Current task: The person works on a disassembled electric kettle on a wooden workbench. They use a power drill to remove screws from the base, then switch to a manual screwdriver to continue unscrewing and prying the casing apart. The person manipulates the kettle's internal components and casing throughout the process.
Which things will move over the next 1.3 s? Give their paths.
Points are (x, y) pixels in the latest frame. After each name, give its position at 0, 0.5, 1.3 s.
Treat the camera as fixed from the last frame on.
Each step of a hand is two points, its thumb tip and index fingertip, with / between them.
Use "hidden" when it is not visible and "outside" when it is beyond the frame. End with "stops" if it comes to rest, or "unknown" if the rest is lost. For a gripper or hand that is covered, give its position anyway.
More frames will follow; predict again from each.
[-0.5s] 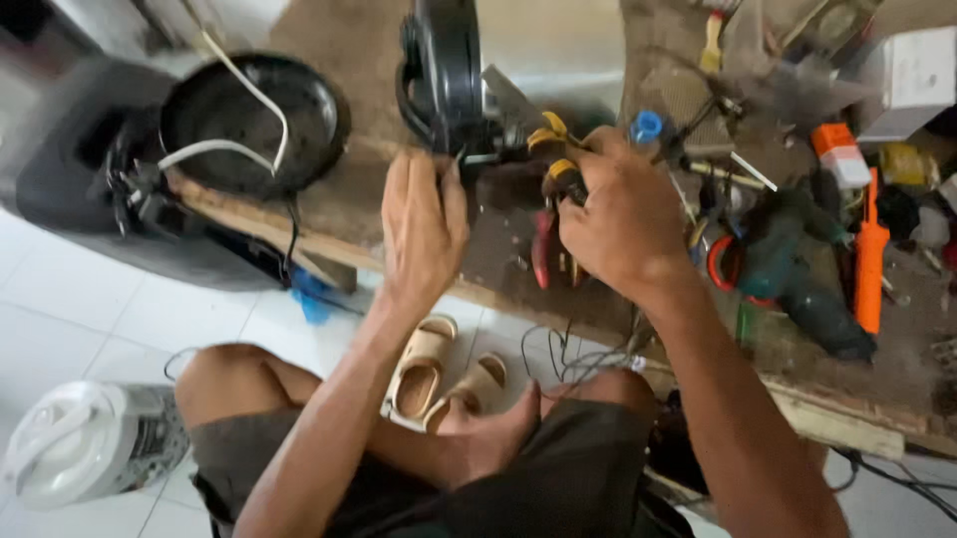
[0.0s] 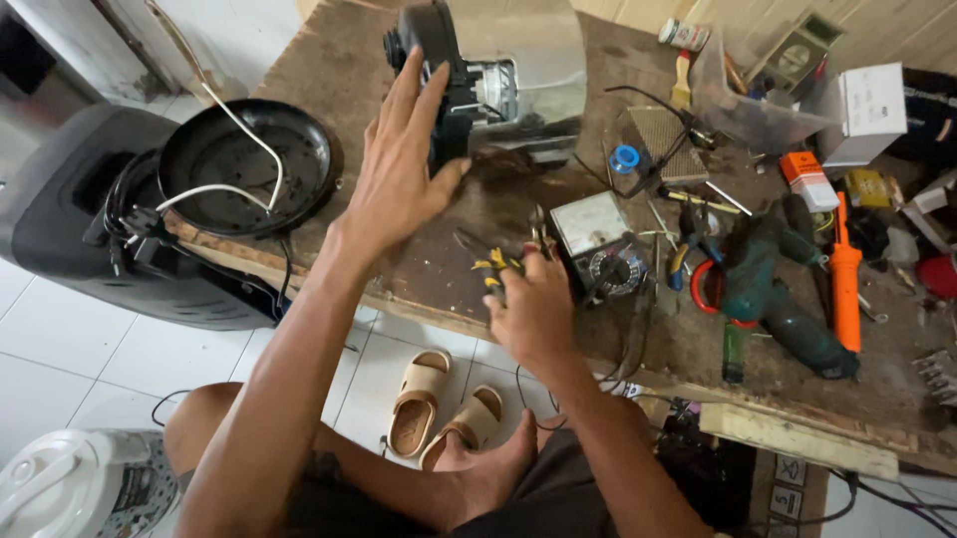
stainless steel electric kettle with black top: (496, 82) (496, 82) (492, 104)
left hand: (465, 158)/(442, 68) (470, 154)/(446, 100) (454, 184)/(400, 94)
right hand: (491, 299)/(508, 282) (493, 253)/(519, 228) (541, 191)/(555, 176)

